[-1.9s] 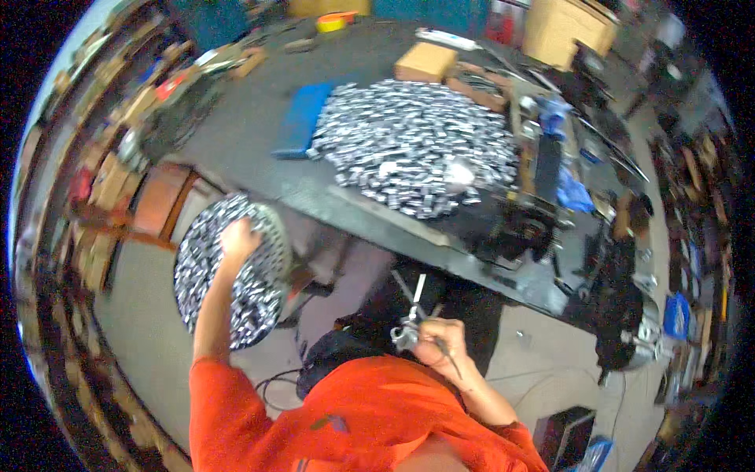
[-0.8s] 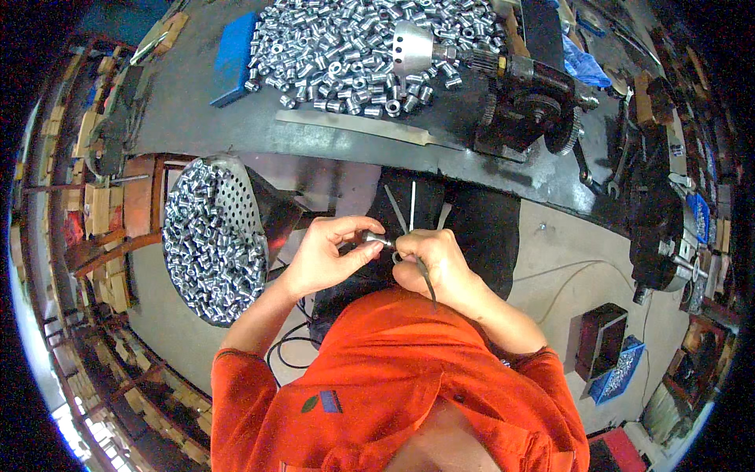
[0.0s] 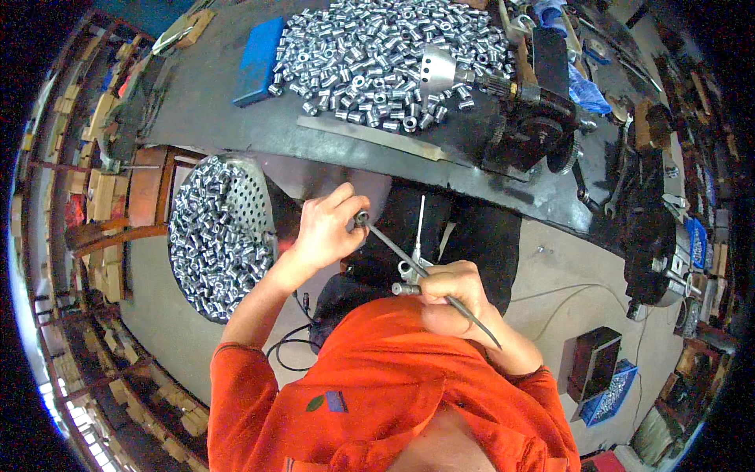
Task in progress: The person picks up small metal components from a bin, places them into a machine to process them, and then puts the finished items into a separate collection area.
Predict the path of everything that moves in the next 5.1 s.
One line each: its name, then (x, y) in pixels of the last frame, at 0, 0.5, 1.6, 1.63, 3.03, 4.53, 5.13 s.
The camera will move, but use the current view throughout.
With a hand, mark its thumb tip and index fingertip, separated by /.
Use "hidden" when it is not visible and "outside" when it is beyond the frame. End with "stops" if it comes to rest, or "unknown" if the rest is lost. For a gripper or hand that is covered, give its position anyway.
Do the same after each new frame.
thin round metal file: (432, 281) (460, 239) (439, 238) (438, 239) (410, 252) (449, 247) (435, 249)
short steel plug gauge: (407, 289) (436, 243) (432, 243) (432, 244) (389, 249) (427, 254) (422, 257)
small steel bushing: (360, 218) (367, 116) hidden hidden hidden hidden hidden
small steel bushing: hidden hidden hidden hidden (373, 244) (362, 52) hidden
left hand: (360, 225)/(363, 207) (367, 126)/(370, 105) (299, 220)/(304, 199) (278, 205)/(282, 185) (373, 251)/(377, 239) (360, 72)/(358, 52) (215, 200)/(212, 189)
right hand: (420, 313)/(447, 300) (443, 262)/(466, 265) (436, 256)/(456, 264) (434, 254)/(455, 263) (398, 276)/(410, 269) (441, 266)/(459, 274) (436, 270)/(452, 272)

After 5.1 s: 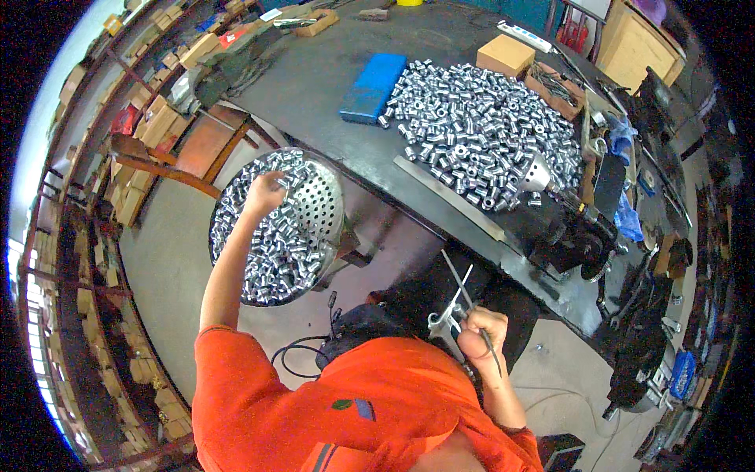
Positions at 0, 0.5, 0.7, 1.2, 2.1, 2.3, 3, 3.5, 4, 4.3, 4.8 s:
thin round metal file: (473, 310) (472, 315) (473, 317) (465, 316) (454, 307) (470, 312) (457, 321) (484, 316) (468, 312) stops
short steel plug gauge: (460, 314) (455, 319) (459, 316) (445, 313) (440, 300) (451, 302) (432, 302) (472, 317) (454, 317) (449, 314) (448, 306)
small steel bushing: hidden hidden (300, 204) (392, 251) (431, 290) (423, 271) (435, 273) hidden hidden hidden hidden
small steel bushing: hidden hidden hidden hidden hidden hidden hidden hidden hidden (338, 196) (425, 285)
left hand: (283, 189)/(283, 177) (299, 204)/(289, 201) (301, 209)/(290, 203) (388, 254)/(394, 246) (429, 298)/(436, 289) (425, 282)/(430, 269) (425, 277)/(437, 263) (434, 132)/(431, 113) (304, 202)/(303, 192) (340, 207)/(341, 204) (422, 269)/(429, 290)
right hand: (467, 328)/(480, 334) (461, 332)/(474, 336) (463, 331)/(477, 337) (448, 335)/(465, 336) (440, 322)/(449, 320) (456, 327)/(470, 328) (441, 327)/(457, 329) (469, 333)/(482, 339) (464, 331)/(478, 335) (450, 333)/(468, 336) (451, 330)/(468, 333)

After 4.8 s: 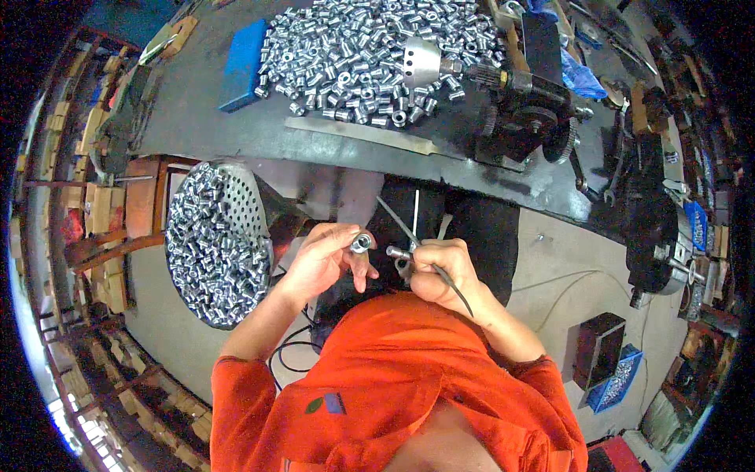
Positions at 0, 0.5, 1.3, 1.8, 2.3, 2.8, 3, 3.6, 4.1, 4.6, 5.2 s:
thin round metal file: (428, 254) (417, 252) (410, 263) (440, 250) (427, 248) (434, 250) (421, 256) (411, 252) (437, 274) (420, 275) (415, 261)
short steel plug gauge: (399, 253) (394, 252) (373, 256) (420, 257) (414, 255) (417, 256) (397, 259) (390, 251) (414, 283) (394, 282) (378, 259)
small steel bushing: (361, 242) (379, 246) (365, 225) (328, 45) hidden hidden hidden hidden hidden hidden hidden
small steel bushing: hidden hidden hidden hidden (215, 209) (230, 189) (314, 232) (372, 245) (341, 213) (341, 212) (364, 233)
left hand: (349, 227)/(370, 245) (380, 257)/(385, 241) (363, 231)/(367, 215) (340, 58)/(335, 37) (221, 209)/(219, 201) (236, 193)/(238, 192) (294, 222)/(317, 225) (371, 251)/(378, 241) (343, 219)/(345, 205) (340, 219)/(343, 205) (361, 240)/(366, 223)
right hand: (413, 277)/(434, 273) (407, 275)/(426, 270) (394, 279)/(416, 272) (435, 269)/(459, 275) (423, 265)/(441, 271) (421, 268)/(442, 273) (409, 284)/(435, 276) (400, 275)/(414, 270) (425, 303)/(451, 293) (410, 305)/(435, 294) (403, 277)/(422, 274)

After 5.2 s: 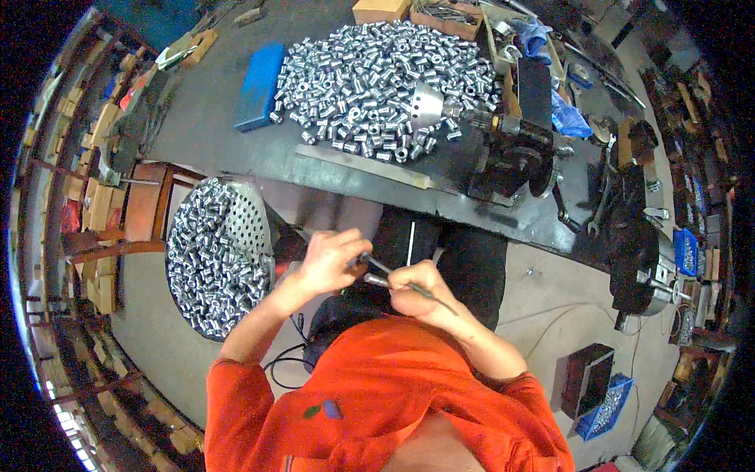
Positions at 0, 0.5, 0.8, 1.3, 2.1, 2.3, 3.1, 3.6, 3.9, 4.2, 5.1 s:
thin round metal file: (410, 284) (438, 269) (429, 278) (423, 279) (420, 285) (418, 280) (408, 279) (429, 282) (435, 297) (425, 296) (437, 277)
short steel plug gauge: (376, 281) (423, 275) (414, 285) (408, 285) (394, 286) (391, 280) (389, 277) (412, 280) (417, 306) (400, 302) (425, 280)
small steel bushing: (363, 257) (366, 93) hidden hidden hidden hidden hidden hidden hidden hidden hidden
small steel bushing: hidden hidden hidden (228, 192) (360, 267) (362, 263) (374, 271) (372, 259) (344, 241) (351, 246) hidden
left hand: (360, 264)/(367, 248) (367, 114)/(365, 92) (265, 161)/(258, 145) (229, 199)/(225, 192) (348, 255)/(368, 256) (351, 250)/(372, 268) (377, 283)/(381, 270) (374, 271)/(377, 256) (343, 245)/(348, 233) (351, 253)/(355, 237) (266, 163)/(262, 150)
right hand: (398, 298)/(416, 296) (433, 286)/(449, 296) (417, 300)/(438, 300) (412, 303)/(431, 301) (403, 310)/(423, 304) (403, 305)/(421, 299) (393, 297)/(406, 296) (424, 298)/(440, 301) (429, 324)/(453, 315) (414, 319)/(436, 314) (432, 297)/(447, 298)

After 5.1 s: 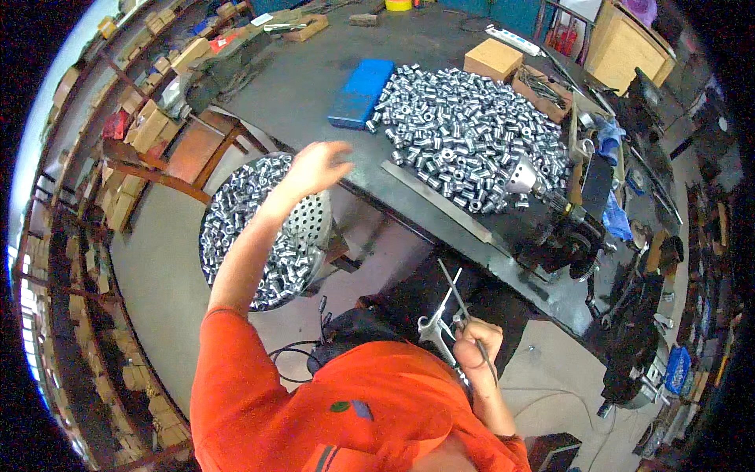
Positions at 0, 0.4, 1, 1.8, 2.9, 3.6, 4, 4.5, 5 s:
thin round metal file: (470, 321) (466, 317) (459, 318) (449, 311) (450, 319) (467, 312) (469, 325) (475, 324) (476, 325)
short steel plug gauge: (459, 321) (452, 317) (438, 315) (433, 304) (429, 303) hidden hidden (465, 323) (466, 324)
small steel bushing: hidden hidden (385, 265) (422, 295) (429, 268) hidden hidden hidden hidden
left hand: (350, 164)/(349, 150) (292, 196)/(290, 190) (383, 249)/(391, 254) (422, 304)/(428, 292) (424, 269)/(436, 255) (605, 466)/(626, 447) outside/(621, 443) (290, 193)/(288, 185) (293, 202)/(287, 200)
right hand: (460, 337)/(473, 342) (457, 333)/(471, 340) (442, 336)/(461, 338) (436, 326)/(448, 326) (439, 326)/(456, 330) (456, 334)/(471, 344) (458, 332)/(472, 346) (463, 336)/(478, 345) (466, 337)/(479, 345)

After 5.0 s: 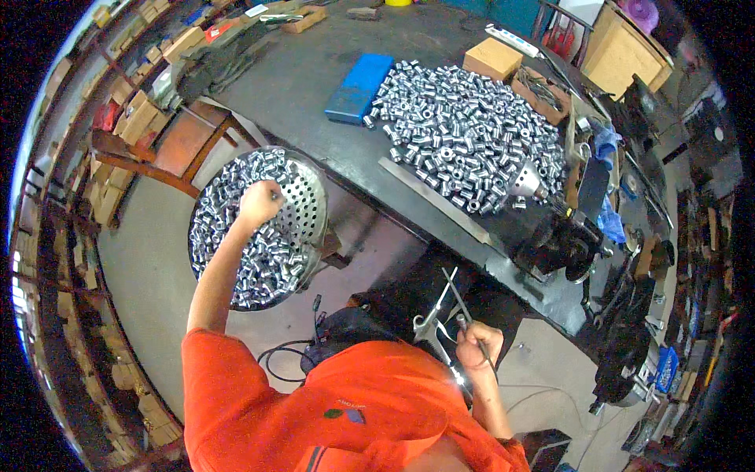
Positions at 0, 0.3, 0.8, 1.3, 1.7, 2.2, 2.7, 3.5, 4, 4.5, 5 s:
thin round metal file: (472, 324) (463, 323) (460, 322) (457, 308) (451, 309) (454, 308) (463, 332) (466, 329) (464, 319) (470, 335) (452, 323)
short steel plug gauge: (461, 323) (449, 322) (442, 320) (436, 301) (435, 301) (443, 302) (448, 310) (455, 323) (456, 334) (457, 346) (425, 304)
small steel bushing: (276, 195) (341, 200) (389, 241) (414, 261) (428, 288) (434, 292) hidden hidden (446, 300) (404, 249) (429, 274)
left hand: (285, 198)/(279, 196) (336, 198)/(339, 197) (394, 225)/(391, 232) (418, 247)/(419, 260) (430, 296)/(432, 285) (440, 299)/(436, 295) (446, 315)/(449, 306) (597, 447)/(619, 426) (452, 309)/(448, 298) (405, 255)/(412, 244) (422, 278)/(432, 267)
right hand: (462, 336)/(475, 344) (450, 340)/(466, 344) (444, 340)/(463, 343) (439, 326)/(458, 327) (435, 323)/(451, 325) (437, 323)/(451, 328) (438, 326)/(442, 334) (456, 339)/(470, 351) (446, 328)/(462, 334) (460, 353)/(485, 360) (433, 326)/(452, 328)

